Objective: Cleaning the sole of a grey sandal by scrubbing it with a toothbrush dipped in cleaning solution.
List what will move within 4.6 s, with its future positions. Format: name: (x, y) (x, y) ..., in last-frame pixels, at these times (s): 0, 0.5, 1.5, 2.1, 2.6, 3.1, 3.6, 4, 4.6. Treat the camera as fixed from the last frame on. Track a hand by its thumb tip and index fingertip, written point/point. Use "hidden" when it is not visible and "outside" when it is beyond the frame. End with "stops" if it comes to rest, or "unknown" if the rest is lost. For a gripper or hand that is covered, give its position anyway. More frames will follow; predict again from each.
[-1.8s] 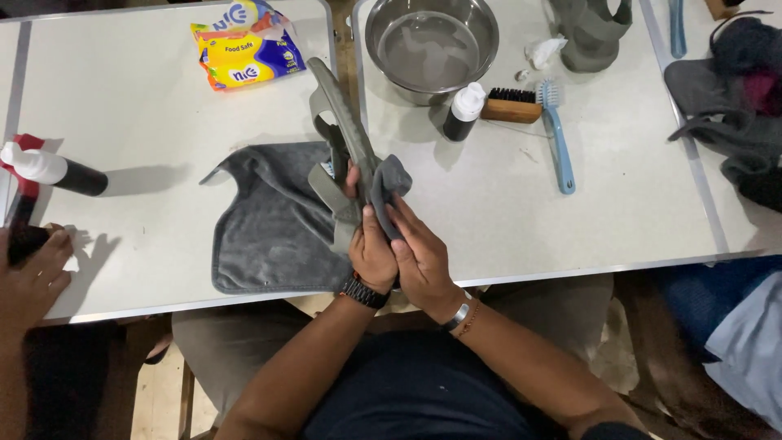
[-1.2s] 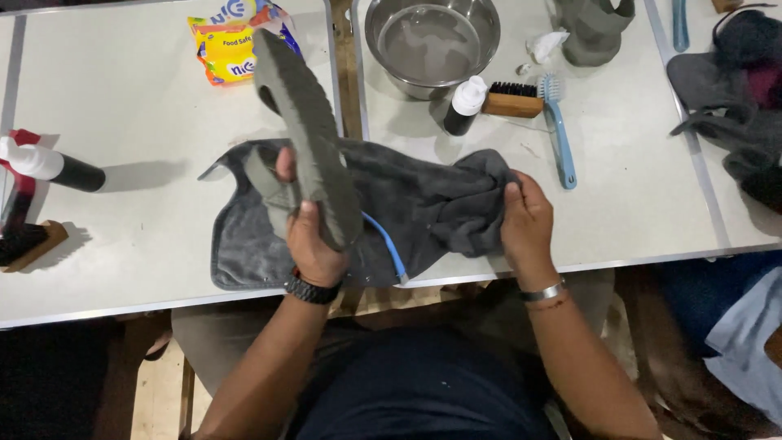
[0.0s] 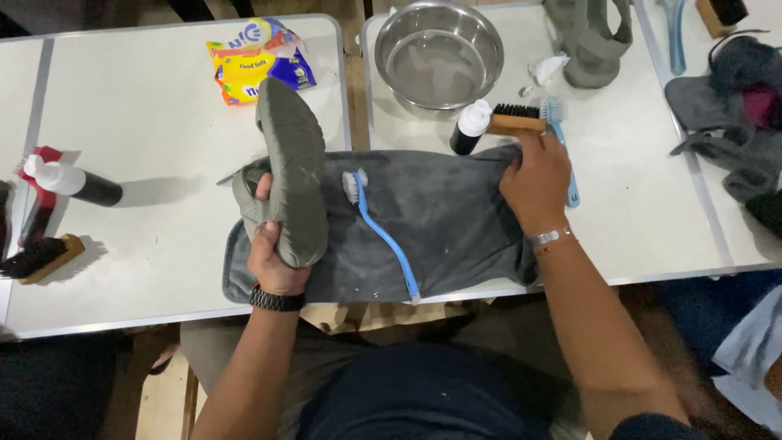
grey sandal: (288, 174) (296, 173) (297, 185) (377, 216) (393, 225) stops
bright blue curved double-sided brush: (382, 235) (382, 235) (385, 238) (510, 196) (452, 199) (456, 202) (497, 198) (448, 168) (443, 174)
left hand: (271, 223)/(257, 177) (269, 228)/(261, 178) (294, 251)/(297, 253) (360, 290)/(373, 247) (360, 273)/(387, 250) (334, 264)/(319, 240) (331, 257)/(314, 188) (327, 267)/(307, 192) (328, 263)/(318, 205)
right hand: (520, 158)/(518, 135) (443, 229)/(456, 189) (399, 259)/(396, 233) (522, 229)/(522, 216) (465, 213)/(471, 196) (467, 218)/(474, 196) (517, 219)/(508, 204) (466, 183)/(461, 167) (482, 189)/(489, 176)

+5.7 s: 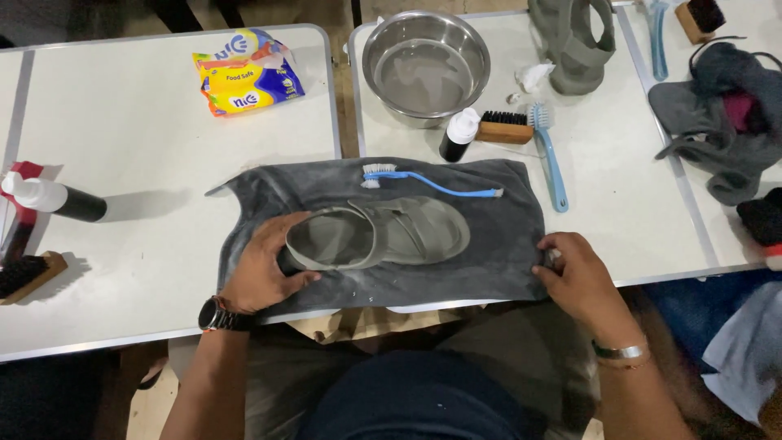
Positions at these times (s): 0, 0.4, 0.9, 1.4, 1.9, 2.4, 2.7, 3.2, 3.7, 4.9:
pale blue round-headed scrub brush: (551, 156) (551, 156) (548, 148) (564, 129) (550, 140) (524, 214) (459, 224) (498, 215) (476, 64) (475, 77)
left hand: (320, 276)/(311, 220) (320, 274)/(311, 219) (323, 272)/(314, 219) (321, 272)/(311, 219) (323, 270)/(321, 235) (321, 276)/(313, 249) stops
right hand: (541, 270)/(542, 246) (530, 245)/(530, 224) (539, 182)/(548, 164) (567, 161)/(571, 137) (560, 160)/(549, 142) (580, 224)/(532, 212) (505, 232)/(470, 214) (551, 229)/(508, 207) (499, 69)/(483, 61) (493, 81)/(478, 77)

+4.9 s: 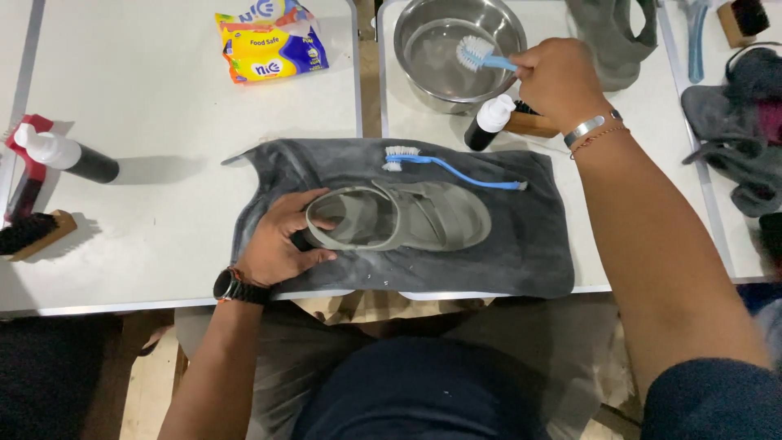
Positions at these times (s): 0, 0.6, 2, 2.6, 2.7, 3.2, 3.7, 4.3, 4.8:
pale blue round-headed scrub brush: (508, 64) (529, 80) (365, 234) (381, 229) (378, 235) (390, 232) (427, 225) (412, 240) (355, 232)
left hand: (337, 258)/(331, 229) (335, 255)/(320, 214) (339, 260)/(302, 188) (341, 263)/(315, 183) (342, 263)/(316, 184) (340, 262)/(303, 183) (339, 257)/(330, 212) (339, 256)/(338, 230) (338, 262)/(316, 216)
right hand: (526, 69)/(511, 64) (543, 86)/(538, 79) (402, 236)/(417, 247) (416, 237)/(430, 266) (417, 246)/(436, 261) (427, 250)/(438, 266) (456, 261)/(447, 237) (451, 266)/(421, 236) (391, 252)/(381, 245)

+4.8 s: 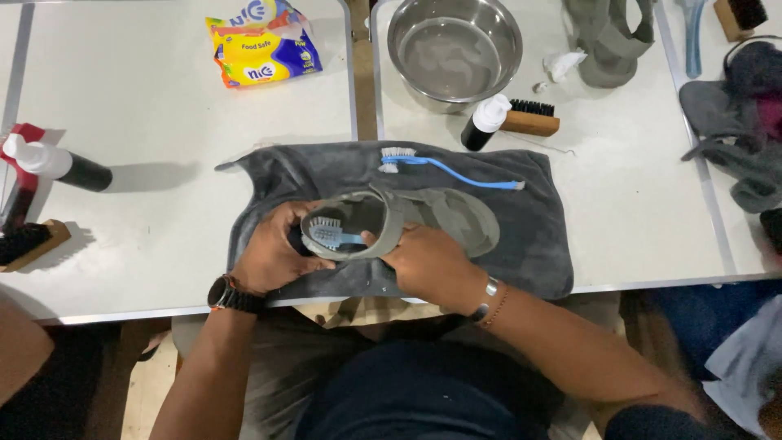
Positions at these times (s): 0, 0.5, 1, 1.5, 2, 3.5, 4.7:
pale blue round-headed scrub brush: (352, 238) (433, 242) (443, 225) (369, 241) (400, 225) (371, 243) (482, 252)
left hand: (335, 268)/(312, 223) (337, 265)/(325, 220) (335, 263)/(328, 202) (339, 269)/(327, 203) (336, 266)/(325, 202) (337, 267)/(323, 206) (340, 266)/(330, 206)
right hand: (388, 257)/(378, 250) (465, 280)/(447, 245) (480, 262)/(456, 230) (408, 261)/(393, 252) (440, 237)/(413, 229) (414, 254)/(395, 252) (527, 285)/(494, 249)

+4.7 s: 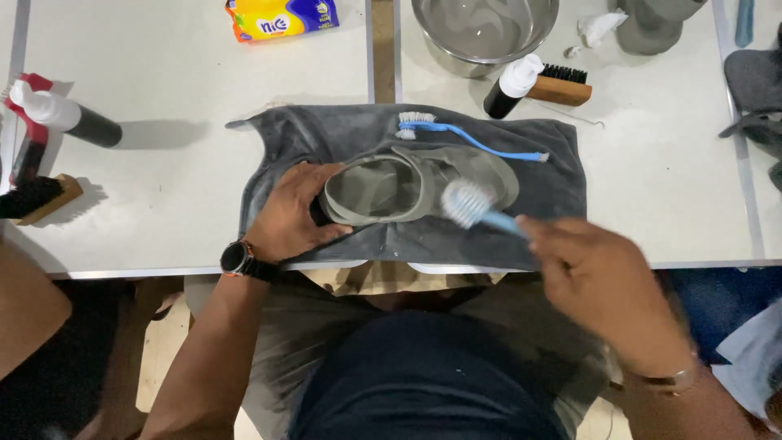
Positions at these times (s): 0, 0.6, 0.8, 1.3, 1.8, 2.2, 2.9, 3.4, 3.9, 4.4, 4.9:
pale blue round-headed scrub brush: (503, 221) (506, 190) (466, 178) (501, 189) (536, 189) (509, 174) (545, 181) (516, 185) (497, 189) (514, 174) (576, 185)
left hand: (354, 230)/(346, 168) (370, 237)/(377, 198) (374, 227)/(384, 194) (376, 226)/(385, 192) (373, 224)/(382, 195) (373, 225)/(380, 200) (370, 228)/(377, 204) stops
right hand: (549, 257)/(516, 218) (543, 210)/(523, 197) (493, 192)/(481, 195) (537, 204)/(514, 197) (591, 211)/(546, 185) (541, 199)/(518, 182) (591, 208)/(557, 178) (546, 205)/(533, 202) (523, 201)/(504, 191) (568, 202)/(527, 169) (649, 209)/(593, 182)

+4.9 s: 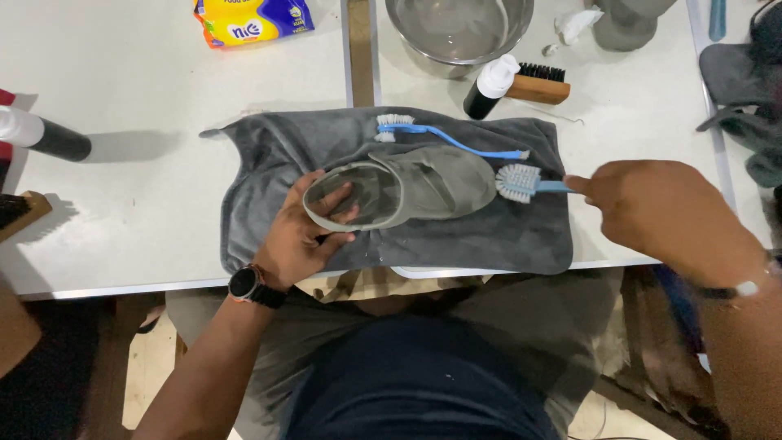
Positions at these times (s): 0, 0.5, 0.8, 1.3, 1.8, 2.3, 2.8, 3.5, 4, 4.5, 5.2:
grey sandal: (401, 188) (403, 194) (402, 193) (402, 192) (401, 190) (404, 189) (403, 192) (401, 193) (405, 179) (418, 135) (426, 119)
bright blue curved double-sided brush: (451, 141) (451, 141) (451, 141) (451, 141) (451, 141) (451, 141) (448, 135) (502, 216) (473, 229) (483, 215) (434, 221)
pale blue round-headed scrub brush: (556, 186) (479, 202) (509, 228) (459, 188) (623, 137) (595, 95) (600, 106) stops
left hand: (353, 235)/(356, 212) (355, 234)/(360, 210) (354, 233)/(357, 210) (353, 232)/(356, 208) (353, 233)/(355, 209) (348, 235)/(346, 216) (350, 233)/(338, 211) (394, 241)/(378, 211) (404, 198)/(418, 193) (347, 193)/(384, 140) (322, 204)/(382, 155)
right hand: (629, 207)/(574, 182) (512, 236)/(492, 210) (568, 269)/(526, 225) (501, 224)/(473, 188) (633, 179)/(632, 138) (581, 124)/(590, 96) (479, 149)/(475, 150) (492, 255)/(500, 241) (478, 258)/(465, 243) (477, 262)/(474, 244) (455, 252)/(456, 242)

